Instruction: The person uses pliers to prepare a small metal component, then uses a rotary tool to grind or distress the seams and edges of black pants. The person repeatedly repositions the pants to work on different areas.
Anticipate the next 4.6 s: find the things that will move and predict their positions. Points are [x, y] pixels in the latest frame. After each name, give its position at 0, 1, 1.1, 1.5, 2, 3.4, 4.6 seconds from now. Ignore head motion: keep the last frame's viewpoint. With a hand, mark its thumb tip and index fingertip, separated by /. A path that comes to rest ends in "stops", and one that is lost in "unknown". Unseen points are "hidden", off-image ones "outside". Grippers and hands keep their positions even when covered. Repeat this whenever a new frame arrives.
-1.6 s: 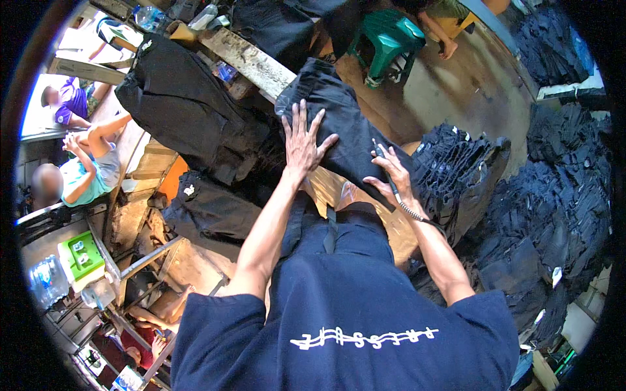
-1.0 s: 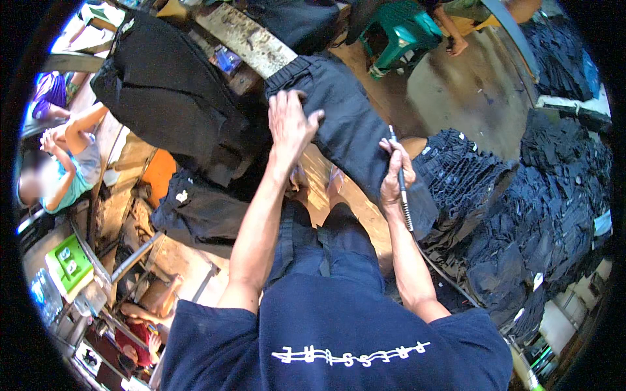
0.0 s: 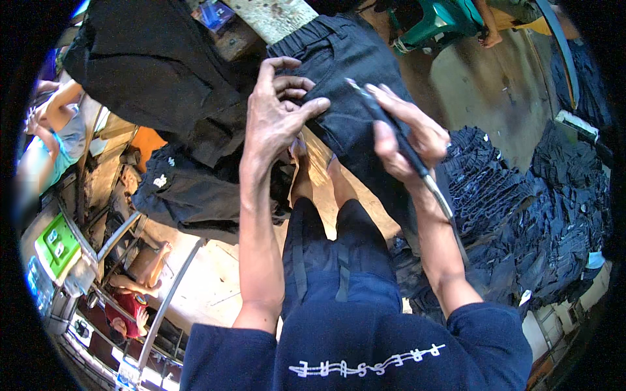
rotary tool with flexible shaft: [399, 139] [360, 129] [360, 128] [360, 123] [364, 119] [371, 111] [366, 121]
black pants: [360, 103] [351, 79] [351, 80] [350, 78] [352, 75] [348, 78] [348, 80]
right hand: [382, 123]/[384, 95] [348, 119]/[342, 98] [349, 118]/[343, 97] [353, 115]/[346, 94] [357, 112]/[351, 91] [362, 102]/[361, 81] [356, 111]/[353, 90]

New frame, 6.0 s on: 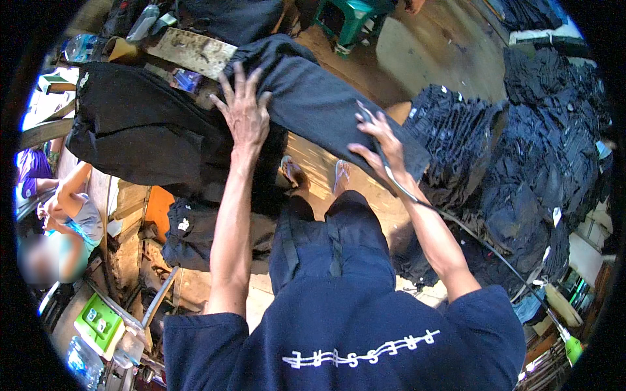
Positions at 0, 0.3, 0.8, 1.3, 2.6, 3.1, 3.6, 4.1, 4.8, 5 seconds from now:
rotary tool with flexible shaft: [379, 147] [422, 148] [412, 133] [407, 120] [397, 181] [399, 178] stops
black pants: [313, 98] [326, 109] [327, 108] [332, 123] [349, 143] stops
left hand: [270, 95]/[262, 72] [350, 132]/[338, 102] [368, 135]/[357, 102] [362, 152]/[320, 147] [362, 167]/[341, 158] stops
right hand: [354, 148]/[362, 130] [390, 141]/[407, 124] [384, 125]/[395, 111] [381, 109]/[388, 101] [388, 176]/[383, 165] [389, 172]/[386, 160] [393, 167]/[389, 155] [393, 166]/[389, 155] [389, 175]/[384, 164] [390, 171]/[386, 161]

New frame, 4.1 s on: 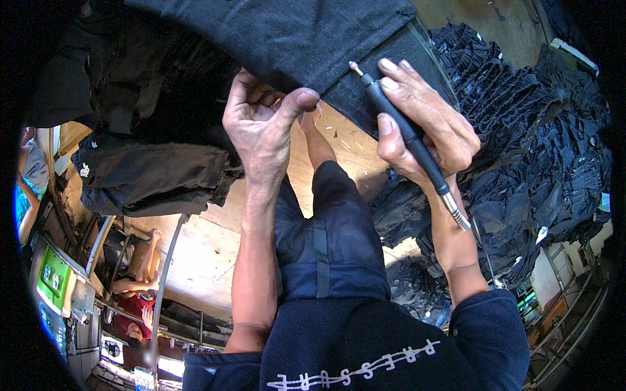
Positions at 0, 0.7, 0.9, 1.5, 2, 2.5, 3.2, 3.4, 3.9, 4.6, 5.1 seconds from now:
rotary tool with flexible shaft: [406, 135] [396, 144] [401, 140] [425, 129] [406, 138] [408, 133] [420, 126] [425, 124] [428, 118] [417, 127] [402, 140]
black pants: [298, 34] [295, 37] [296, 36] [290, 35] [291, 33] [285, 32] [284, 29] [285, 26] [284, 29] stops
left hand: [313, 93]/[275, 67] [312, 93]/[277, 65] [311, 94]/[277, 66] [307, 95]/[281, 69] [307, 80]/[294, 66] [297, 85]/[281, 56] [296, 86]/[285, 62] [294, 87]/[282, 62] [291, 88]/[277, 60] [297, 86]/[284, 61] [299, 83]/[288, 60]
right hand: [390, 108]/[388, 79] [374, 125]/[370, 95] [379, 116]/[377, 90] [408, 99]/[411, 66] [379, 120]/[383, 91] [388, 112]/[386, 84] [402, 99]/[404, 72] [406, 95]/[409, 68] [414, 91]/[417, 60] [395, 103]/[398, 75] [379, 120]/[374, 94]

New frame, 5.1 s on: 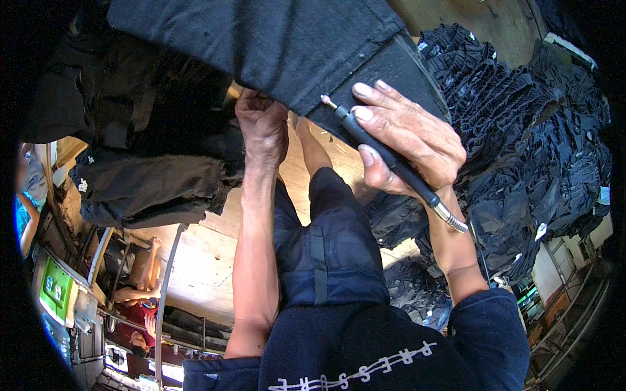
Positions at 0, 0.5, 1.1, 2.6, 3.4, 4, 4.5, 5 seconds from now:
rotary tool with flexible shaft: [389, 156] [401, 145] [481, 137] [487, 310] [401, 278] [418, 312] [424, 314] [437, 306]
black pants: [272, 44] [270, 44] [228, 2] [477, 232] [164, 259] [117, 289] [132, 200] [112, 187]
left hand: [288, 96]/[275, 74] [289, 95]/[275, 72] [249, 112]/[242, 92] [448, 69]/[409, 57] [237, 292]/[222, 277] [73, 275]/[59, 268] [116, 161]/[90, 160] [118, 158]/[92, 158]
right hand: [367, 137]/[359, 111] [382, 121]/[381, 93] [473, 80]/[457, 60] [509, 285]/[514, 288] [372, 254]/[381, 248] [393, 289]/[404, 283] [412, 288]/[422, 283] [446, 286]/[448, 267]

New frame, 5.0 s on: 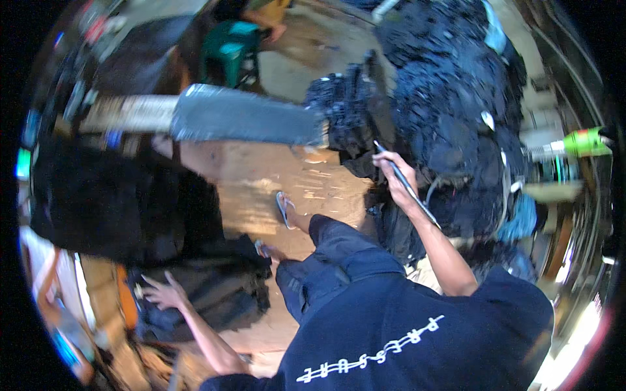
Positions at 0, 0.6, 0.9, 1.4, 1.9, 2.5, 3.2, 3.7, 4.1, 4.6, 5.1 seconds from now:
rotary tool with flexible shaft: [401, 180] [383, 106] [399, 123] [316, 171] [255, 117] [268, 110] [285, 101] [235, 103] stops
black pants: [377, 108] [384, 102] [380, 99] [319, 150] [247, 121] [237, 127] [239, 129] [231, 132] stops
left hand: [167, 269]/[144, 275] [322, 99]/[321, 84] [365, 82]/[369, 51] [295, 108]/[318, 104] [187, 112]/[179, 95] [189, 124]/[179, 104] [218, 113]/[204, 100] [212, 116]/[194, 95] [210, 116]/[191, 95] stops
right hand: [382, 162]/[378, 159] [375, 94]/[385, 88] [396, 119]/[401, 106] [306, 170]/[313, 151] [237, 119]/[245, 108] [245, 120]/[252, 99] [275, 92]/[268, 92] [226, 106]/[222, 95] [225, 109]/[218, 99] [226, 108]/[220, 98] [227, 106]/[223, 96]

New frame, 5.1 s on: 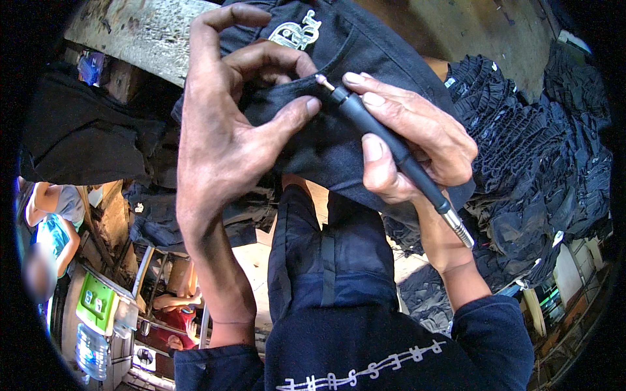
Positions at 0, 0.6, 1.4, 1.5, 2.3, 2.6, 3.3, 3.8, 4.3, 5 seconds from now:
rotary tool with flexible shaft: [393, 149] [400, 147] [411, 139] [411, 137] [417, 130] [420, 129] [422, 125] [438, 117] [458, 160] [474, 128]
black pants: [342, 122] [342, 120] [344, 118] [345, 117] [344, 111] [345, 110] [342, 114] [343, 118] [364, 109] [281, 61]
left hand: [317, 101]/[264, 15] [320, 108]/[266, 17] [317, 106]/[261, 18] [315, 107]/[261, 18] [318, 110]/[258, 18] [319, 112]/[263, 22] [302, 116]/[267, 32] [309, 107]/[259, 25] [325, 108]/[260, 65] [396, 198]/[398, 126]
right hand: [369, 127]/[373, 92] [373, 130]/[383, 94] [386, 123]/[394, 92] [387, 125]/[397, 93] [393, 110]/[403, 78] [397, 108]/[405, 75] [400, 99]/[405, 69] [423, 82]/[422, 48] [423, 127]/[462, 116] [483, 78]/[454, 53]

